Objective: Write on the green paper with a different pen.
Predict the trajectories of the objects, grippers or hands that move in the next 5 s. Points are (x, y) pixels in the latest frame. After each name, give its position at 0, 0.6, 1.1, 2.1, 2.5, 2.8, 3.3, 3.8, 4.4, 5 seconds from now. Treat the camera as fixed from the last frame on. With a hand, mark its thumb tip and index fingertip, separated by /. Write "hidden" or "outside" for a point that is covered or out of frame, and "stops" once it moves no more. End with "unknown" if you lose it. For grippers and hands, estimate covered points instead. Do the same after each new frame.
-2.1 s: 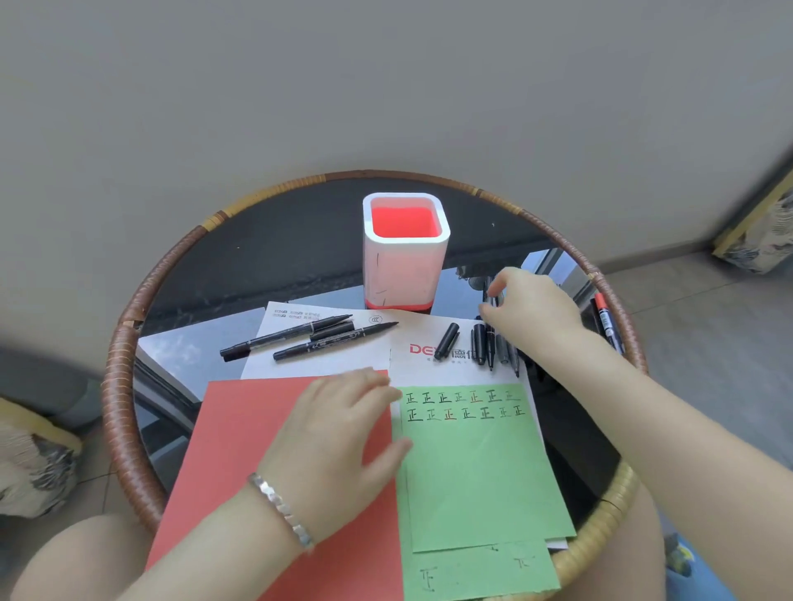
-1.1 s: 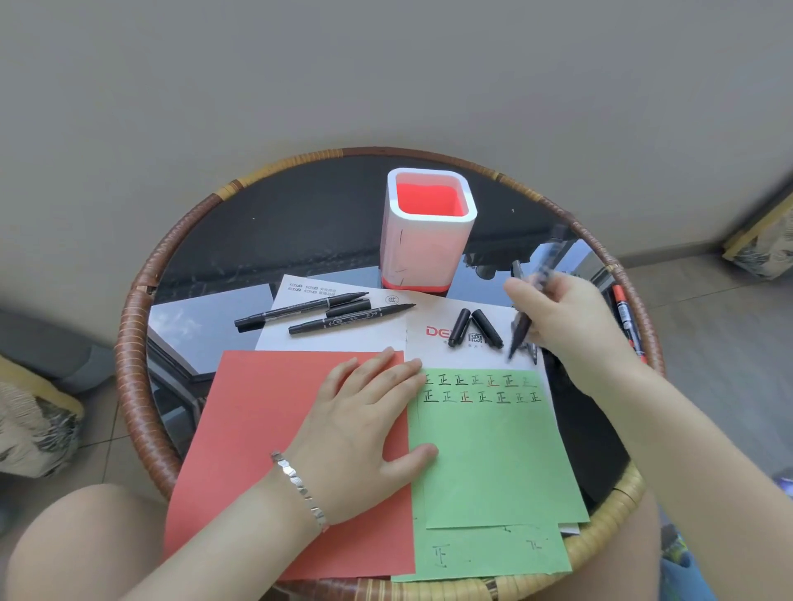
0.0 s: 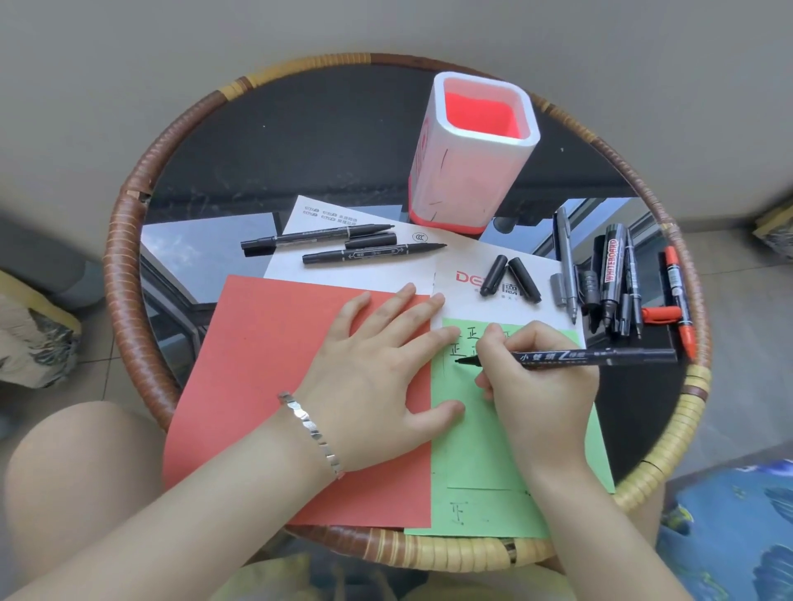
black twin-tip marker: (570, 358) (570, 356) (569, 356) (575, 354) (598, 367) (599, 299) (555, 261) stops
grey pen: (566, 263) (566, 263) (566, 263) (566, 263) (566, 263) (566, 263) (566, 263) (592, 252) (704, 326) (626, 369)
right hand: (488, 328)/(493, 370) (491, 329)/(492, 368) (485, 334)/(494, 374) (497, 338)/(503, 373) (514, 307)/(523, 320) (564, 284)/(569, 280) (581, 250)/(552, 222) (558, 240)/(569, 223) (571, 280)/(548, 299) (512, 325)/(527, 370)

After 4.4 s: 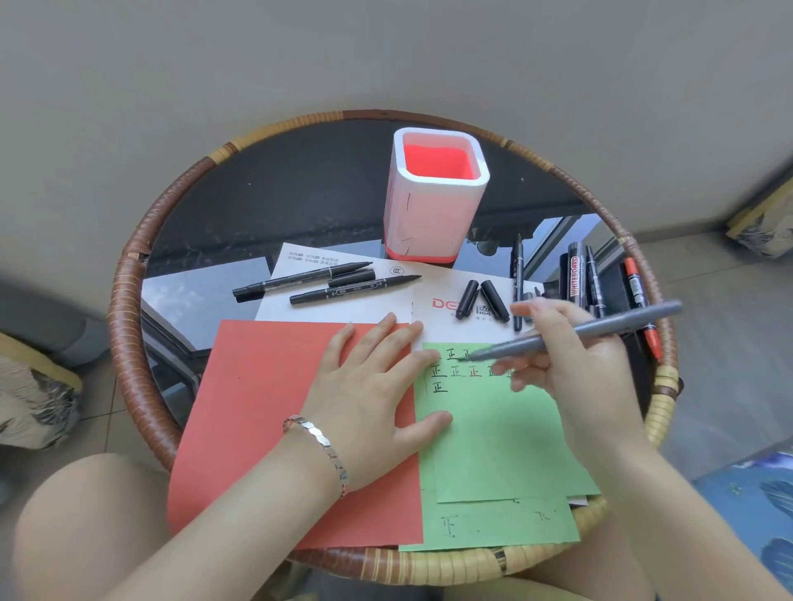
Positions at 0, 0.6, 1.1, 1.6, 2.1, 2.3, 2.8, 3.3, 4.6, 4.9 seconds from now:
grey pen: (572, 332) (566, 372) (561, 373) (563, 371) (565, 371) (569, 372) (563, 372) (593, 378) (529, 292) (529, 292)
left hand: (450, 412)/(438, 363) (453, 411)/(440, 356) (451, 410)/(440, 357) (453, 411)/(440, 356) (452, 409)/(441, 356) (453, 411)/(440, 356) (453, 411)/(440, 356) (451, 411)/(440, 357) (464, 413)/(451, 358) (461, 412)/(452, 355)
right hand: (528, 298)/(510, 317) (485, 344)/(503, 384) (477, 348)/(496, 384) (485, 347)/(500, 382) (485, 352)/(503, 385) (486, 351)/(504, 384) (483, 356)/(502, 388) (500, 338)/(514, 373) (589, 273)/(582, 265) (551, 271)/(571, 248)

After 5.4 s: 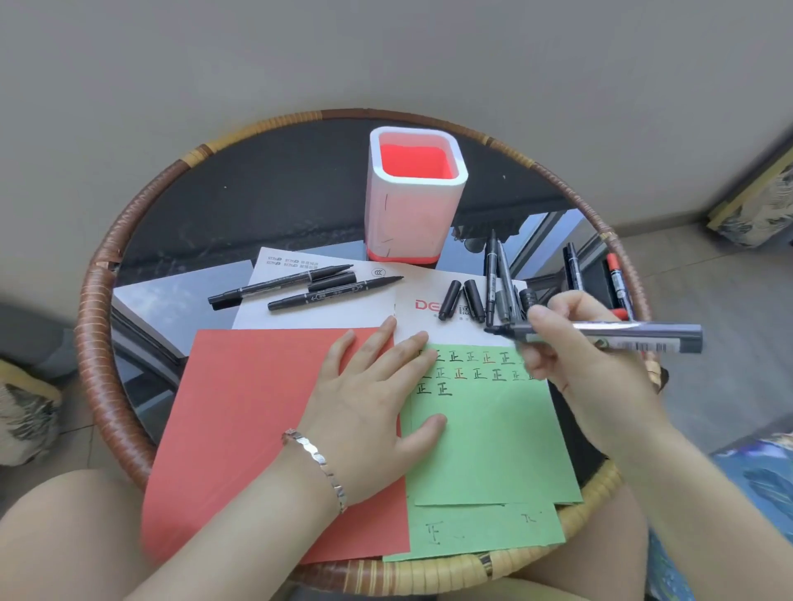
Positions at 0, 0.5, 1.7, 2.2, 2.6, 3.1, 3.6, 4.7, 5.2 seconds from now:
thick whiteboard marker: (597, 336) (551, 357) (547, 374) (575, 372) (604, 369) (575, 321) (541, 291) (554, 296) (554, 296)
black twin-tip marker: (574, 270) (574, 270) (574, 270) (574, 270) (574, 270) (574, 270) (574, 270) (615, 271) (580, 372)
left hand: (444, 414)/(438, 357) (453, 417)/(436, 361) (453, 417)/(436, 360) (455, 416)/(438, 357) (461, 418)/(440, 360) stops
right hand: (525, 305)/(543, 324) (478, 330)/(492, 378) (473, 365)/(496, 387) (498, 363)/(521, 388) (525, 353)/(547, 380) (534, 316)/(537, 295) (577, 294)/(530, 279) (565, 273)/(579, 299) (479, 331)/(501, 352)

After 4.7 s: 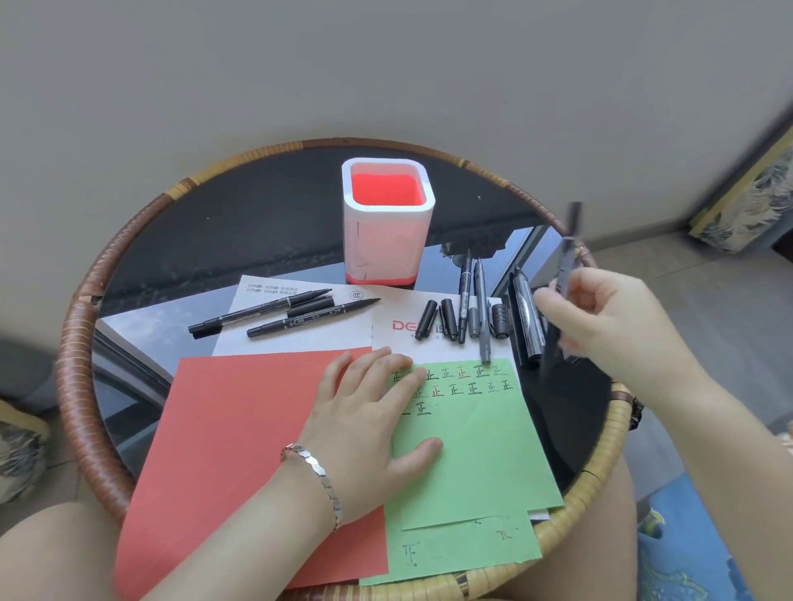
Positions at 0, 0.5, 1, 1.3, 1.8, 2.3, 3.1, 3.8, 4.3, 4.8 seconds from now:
black twin-tip marker: (561, 291) (543, 386) (538, 388) (537, 386) (539, 384) (538, 385) (542, 388) (563, 387) (583, 357) (553, 318)
left hand: (440, 439)/(426, 381) (441, 438)/(425, 379) (440, 437)/(424, 378) (441, 438)/(424, 379) (443, 438)/(425, 378) (442, 437)/(423, 380) (443, 438)/(425, 377) (442, 437)/(429, 380) (456, 437)/(437, 393) (456, 436)/(441, 385)
right hand: (530, 291)/(544, 315) (450, 350)/(472, 369) (465, 378)/(487, 400) (463, 380)/(486, 400) (466, 380)/(484, 395) (467, 382)/(494, 406) (467, 385)/(496, 406) (480, 352)/(502, 382) (553, 353)/(554, 340) (594, 312)/(566, 296)

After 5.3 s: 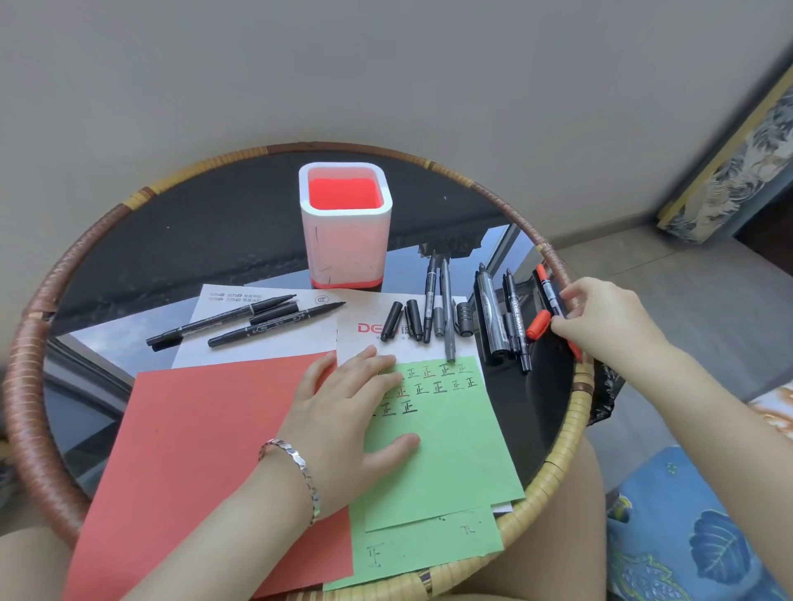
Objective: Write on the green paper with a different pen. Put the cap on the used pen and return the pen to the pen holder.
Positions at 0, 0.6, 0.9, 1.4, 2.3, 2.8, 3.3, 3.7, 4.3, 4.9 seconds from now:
red twin-tip marker: (556, 310) (488, 376) (498, 381) (496, 386) (499, 385) (502, 383) (500, 384) (518, 388) (562, 333) (457, 354)
red pen cap: (539, 325) (539, 325) (539, 325) (539, 325) (539, 325) (539, 325) (539, 325) (539, 325) (538, 324) (409, 321)
left hand: (421, 436)/(408, 383) (421, 436)/(406, 386) (419, 436)/(404, 386) (420, 435)/(403, 387) (420, 434)/(402, 386) (419, 434)/(403, 386) (421, 432)/(404, 385) (419, 431)/(404, 383) (421, 436)/(412, 367) (420, 338)/(428, 324)
right hand: (553, 315)/(558, 294) (441, 345)/(438, 353) (445, 348)/(467, 396) (451, 362)/(467, 397) (450, 369)/(464, 399) (451, 370)/(464, 400) (447, 374)/(462, 402) (457, 339)/(461, 372) (527, 341)/(558, 328) (390, 358)/(436, 342)

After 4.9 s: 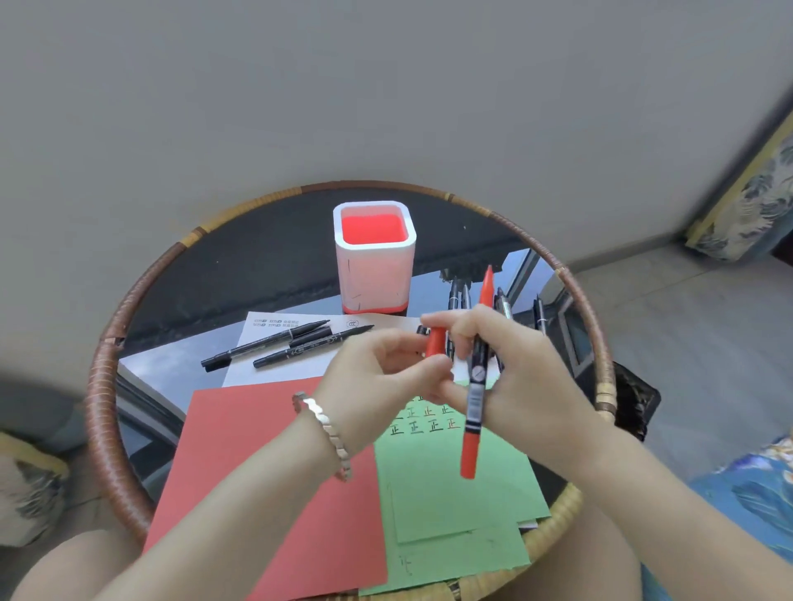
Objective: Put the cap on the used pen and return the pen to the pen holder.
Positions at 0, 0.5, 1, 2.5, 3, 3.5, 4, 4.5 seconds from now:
black twin-tip marker: (540, 316) (540, 316) (540, 316) (540, 316) (578, 334) (595, 343) (523, 333) (441, 359)
red twin-tip marker: (478, 372) (532, 328) (510, 347) (359, 178) (389, 209) (409, 230) stops
red pen cap: (435, 343) (372, 361) (389, 373) hidden hidden hidden hidden hidden
black pen cap: (530, 352) (530, 352) (530, 352) (530, 352) (530, 352) (459, 332) (365, 307) (320, 333)
left hand: (445, 358)/(451, 346) (385, 369)/(392, 357) (397, 380)/(410, 369) (375, 170)/(371, 163) (460, 256)/(470, 203) (563, 360)/(551, 310) (362, 283)/(381, 298) (317, 312)/(342, 320)
right hand: (418, 377)/(460, 362) (509, 294)/(490, 331) (479, 315)/(465, 351) (557, 330)/(552, 320) (579, 354)/(568, 327) (597, 365)/(588, 339) (506, 350)/(514, 328) (435, 373)/(425, 358)

